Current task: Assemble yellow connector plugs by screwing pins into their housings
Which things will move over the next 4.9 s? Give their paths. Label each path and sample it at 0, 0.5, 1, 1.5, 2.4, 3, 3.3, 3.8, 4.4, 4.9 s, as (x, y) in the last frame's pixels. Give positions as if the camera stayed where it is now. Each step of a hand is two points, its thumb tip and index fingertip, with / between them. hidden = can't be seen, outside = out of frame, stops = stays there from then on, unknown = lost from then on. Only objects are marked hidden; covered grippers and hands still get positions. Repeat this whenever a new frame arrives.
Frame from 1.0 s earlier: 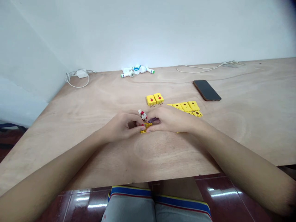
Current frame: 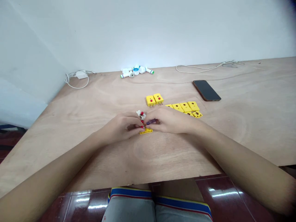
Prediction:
small purple screwdriver: (153, 121) (149, 122) (162, 110) (152, 123) hidden (148, 126) (148, 127) (150, 122) (152, 124) (152, 125)
left hand: (145, 130)/(144, 131) (145, 130)/(144, 132) (144, 128)/(140, 132) (144, 130)/(143, 131) (141, 140)/(141, 129) (143, 139)/(139, 134) (144, 139)/(138, 135) (143, 143)/(139, 133) (143, 135)/(144, 132) (144, 132)/(146, 133)
right hand: (148, 125)/(148, 131) (149, 128)/(153, 128) (162, 116)/(166, 117) (146, 134)/(146, 129) unknown

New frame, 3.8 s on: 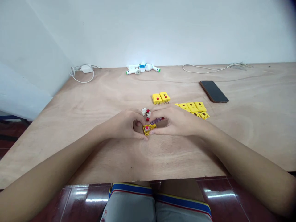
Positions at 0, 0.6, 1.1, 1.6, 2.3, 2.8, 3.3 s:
small purple screwdriver: (157, 120) (159, 122) (158, 123) (158, 123) (153, 124) stops
left hand: (149, 140)/(144, 131) (150, 132)/(150, 130) (151, 129)/(153, 131) (149, 136)/(150, 125) (147, 134)/(143, 131) (144, 135)/(139, 133) (144, 136)/(140, 133)

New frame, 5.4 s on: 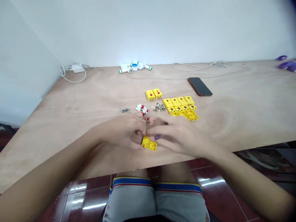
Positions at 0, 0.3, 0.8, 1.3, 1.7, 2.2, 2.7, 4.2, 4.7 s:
yellow plug housing half: (149, 143) (153, 145) (206, 129) (200, 114) (196, 112) (201, 112) stops
small purple screwdriver: (157, 137) (161, 154) (220, 137) (214, 119) (211, 116) (202, 69) (171, 85) (166, 105) (165, 104)
red and white button insert: (148, 120) (148, 120) (148, 120) (148, 120) (148, 120) (148, 120) (148, 120) (152, 124) (151, 125)
brass contact strip: hidden hidden hidden hidden hidden hidden (147, 119) (153, 126) hidden
right hand: (152, 137)/(149, 136) (158, 155)/(152, 148) (208, 135)/(203, 132) (204, 117)/(198, 116) (201, 115)/(195, 112) outside/(221, 59) (179, 49)/(179, 85) (177, 67)/(174, 99) (164, 75)/(172, 102)

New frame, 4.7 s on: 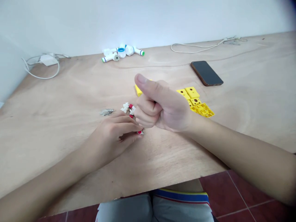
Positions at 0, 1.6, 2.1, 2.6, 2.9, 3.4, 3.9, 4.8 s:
small purple screwdriver: (150, 112) (153, 109) (147, 128) (145, 117) (154, 111) (161, 105) (160, 101) (156, 115)
right hand: (137, 53)/(164, 104) (129, 66)/(161, 99) unknown

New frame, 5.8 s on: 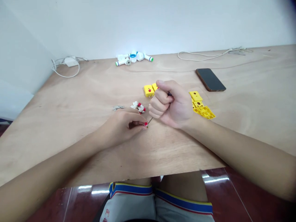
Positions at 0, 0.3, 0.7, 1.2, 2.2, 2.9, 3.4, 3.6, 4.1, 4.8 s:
small purple screwdriver: (161, 106) (160, 108) (151, 108) (148, 109) (171, 91) (156, 113) (154, 113) (154, 108) (155, 104) (156, 103)
red and white button insert: (146, 125) (145, 124) (146, 124) (145, 124) (138, 105) stops
small silver metal terminal: hidden hidden hidden hidden (145, 121) (145, 121) (143, 118) (143, 110) (143, 109) (147, 110)
left hand: (146, 126)/(147, 128) (145, 126)/(147, 127) (145, 124)/(146, 129) (144, 125)/(144, 130) (138, 107)/(138, 100) (137, 107)/(140, 107) (133, 103)/(134, 105) (137, 108)/(137, 110) (136, 110)/(136, 112) (135, 111)/(135, 113)
right hand: (159, 71)/(174, 100) (153, 76)/(172, 103) (130, 83)/(159, 102) (125, 90)/(156, 104) (170, 49)/(183, 86) (148, 118)/(145, 124) (146, 118)/(146, 123) (144, 111)/(144, 115) (145, 110)/(143, 112) (148, 109)/(149, 111)

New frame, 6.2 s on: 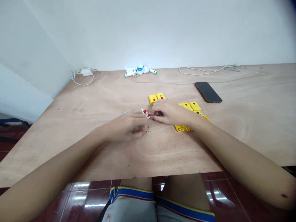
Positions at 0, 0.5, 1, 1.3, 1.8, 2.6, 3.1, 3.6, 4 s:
small purple screwdriver: (159, 113) (159, 116) (158, 120) (157, 122) (155, 123) (157, 122) (155, 126) (145, 128) (141, 127)
brass contact strip: (147, 129) (145, 122) (143, 123) (143, 123) (143, 123) (147, 129) (143, 133) (131, 131) (128, 130)
left hand: (143, 130)/(142, 135) (142, 124)/(134, 127) (139, 123)/(131, 126) (139, 126)/(130, 128) (141, 128)/(131, 129) (139, 129)/(133, 129) (137, 129)/(133, 129) (130, 111)/(118, 112) (126, 109)/(116, 111)
right hand: (152, 117)/(155, 119) (147, 120)/(149, 122) (151, 126)/(154, 128) (146, 133)/(152, 130) (147, 128)/(151, 129) (151, 127)/(152, 130) (145, 133)/(146, 134) (133, 133)/(133, 133) (130, 133)/(132, 129)

